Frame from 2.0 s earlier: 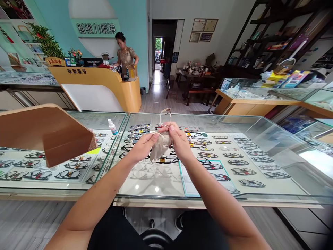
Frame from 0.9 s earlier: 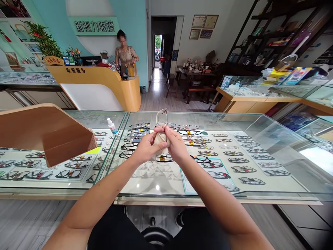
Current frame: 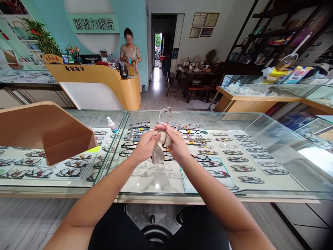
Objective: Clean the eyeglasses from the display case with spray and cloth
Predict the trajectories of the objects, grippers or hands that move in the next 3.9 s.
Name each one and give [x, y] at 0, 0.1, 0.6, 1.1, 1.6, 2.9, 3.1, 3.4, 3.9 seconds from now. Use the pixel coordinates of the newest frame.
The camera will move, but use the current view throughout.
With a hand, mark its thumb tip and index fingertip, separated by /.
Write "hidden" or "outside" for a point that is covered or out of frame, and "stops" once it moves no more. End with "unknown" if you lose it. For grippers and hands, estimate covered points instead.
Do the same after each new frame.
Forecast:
clear pink-framed eyeglasses: [164, 123] [165, 123] [164, 125] [164, 125] [169, 124] [161, 134] [158, 129] [155, 119] [171, 69]
beige cleaning cloth: [159, 148] [160, 145] [156, 151] [153, 152] [151, 142] hidden hidden [137, 146] [137, 146]
left hand: [164, 132]/[166, 137] [168, 136]/[168, 134] [160, 130]/[160, 139] [165, 133]/[165, 133] [148, 121]/[148, 133] [163, 138]/[154, 123] [160, 135]/[149, 120] [151, 121]/[133, 106] [160, 87]/[128, 51]
right hand: [165, 126]/[156, 129] [167, 125]/[157, 127] [162, 129]/[151, 132] [162, 127]/[151, 128] [172, 121]/[162, 124] [165, 133]/[164, 145] [173, 124]/[168, 126] [166, 127]/[173, 111] [192, 86]/[213, 51]

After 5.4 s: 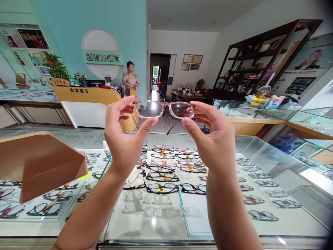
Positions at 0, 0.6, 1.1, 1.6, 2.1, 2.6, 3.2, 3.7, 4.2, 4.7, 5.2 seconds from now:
clear pink-framed eyeglasses: [164, 108] [164, 110] [167, 108] [166, 108] [164, 108] [163, 109] [167, 113] [166, 113] [164, 114] [166, 114] [168, 115]
left hand: [158, 120]/[135, 99] [159, 120]/[135, 103] [154, 117]/[138, 101] [159, 121]/[135, 98] [159, 121]/[136, 97] [159, 121]/[129, 97] [165, 125]/[135, 103] [163, 124]/[133, 100] [165, 125]/[130, 98] [162, 125]/[134, 104] [166, 127]/[134, 104]
right hand: [182, 119]/[187, 104] [181, 119]/[183, 106] [182, 119]/[193, 105] [182, 120]/[195, 101] [181, 120]/[192, 101] [189, 115]/[188, 101] [201, 109]/[191, 105] [201, 111]/[195, 104] [201, 114]/[196, 103] [199, 109]/[191, 110] [195, 109]/[188, 112]

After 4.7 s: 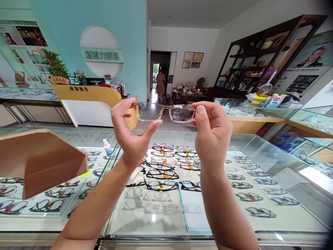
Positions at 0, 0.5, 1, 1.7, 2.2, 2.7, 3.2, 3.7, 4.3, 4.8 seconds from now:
left hand: [162, 123]/[134, 101] [166, 125]/[134, 101] [166, 125]/[136, 102] [162, 118]/[139, 101] [161, 116]/[141, 103] [159, 116]/[144, 104] [160, 117]/[139, 103] [162, 119]/[136, 100] [162, 124]/[136, 96] [161, 122]/[131, 103]
right hand: [199, 106]/[191, 108] [195, 106]/[188, 109] [187, 108]/[181, 117] [201, 104]/[196, 113] [200, 104]/[196, 115] [200, 105]/[196, 117] [196, 105]/[192, 118] [190, 108]/[184, 115] [196, 114]/[191, 108] [191, 106]/[183, 104]

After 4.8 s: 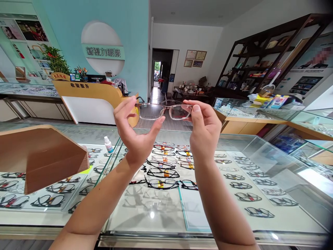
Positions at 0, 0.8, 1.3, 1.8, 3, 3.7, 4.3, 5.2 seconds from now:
clear pink-framed eyeglasses: [166, 110] [166, 112] [167, 112] [167, 111] [173, 116] [165, 115] [181, 139] [203, 174]
left hand: [164, 121]/[135, 101] [165, 125]/[134, 97] [165, 123]/[138, 96] [165, 120]/[139, 95] [157, 114]/[153, 109] [172, 124]/[166, 127] [185, 147]/[180, 148] [192, 171]/[191, 173]
right hand: [195, 105]/[186, 103] [201, 111]/[192, 105] [202, 111]/[190, 105] [197, 108]/[190, 106] [177, 118]/[174, 121] [170, 131]/[165, 127] [233, 143]/[241, 156] [216, 145]/[224, 157]

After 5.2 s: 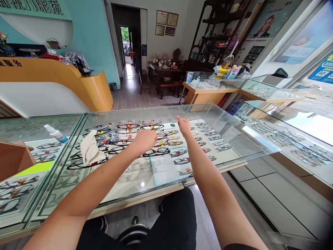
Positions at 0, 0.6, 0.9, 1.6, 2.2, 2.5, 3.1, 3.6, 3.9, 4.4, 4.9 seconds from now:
dark-framed eyeglasses: hidden hidden hidden [136, 109] [103, 121] [106, 122] [110, 124] [108, 126] [104, 126] [101, 125] [100, 126]
left hand: [153, 141]/[154, 144] [153, 139]/[155, 141] [151, 138]/[153, 143] [129, 113]/[136, 113] [100, 129]/[105, 124] [104, 132]/[108, 124] [108, 134]/[111, 128] [108, 130]/[109, 130] [104, 128]/[107, 129] [101, 126]/[104, 127] [99, 125]/[101, 126]
right hand: [176, 115]/[183, 124] [177, 114]/[183, 123] [176, 115]/[183, 124] [190, 106]/[186, 120] [110, 118]/[125, 130] [107, 128]/[115, 130] [108, 127]/[115, 127] [104, 127]/[114, 129] [114, 115]/[114, 130] [100, 130]/[111, 134] [106, 129]/[113, 131]

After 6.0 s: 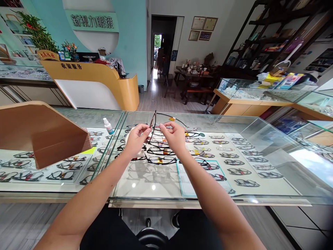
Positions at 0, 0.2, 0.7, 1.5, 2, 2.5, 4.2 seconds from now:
dark-framed eyeglasses: [153, 127] [156, 128] [157, 130] [143, 124] [147, 126] [154, 129] [163, 122]
small white spray bottle: [109, 126] [109, 126] [109, 126] [109, 126] [109, 126] [109, 126] [116, 120]
left hand: [153, 129]/[150, 130] [154, 130]/[152, 132] [156, 133]/[153, 134] [144, 122]/[141, 124] [148, 126]/[145, 128] [152, 129]/[152, 130] [123, 117]/[121, 120]
right hand: [159, 124]/[162, 129] [161, 124]/[164, 125] [158, 127]/[163, 125] [162, 129]/[165, 127] [155, 132]/[158, 128] [149, 136]/[148, 133] [156, 129]/[154, 126]

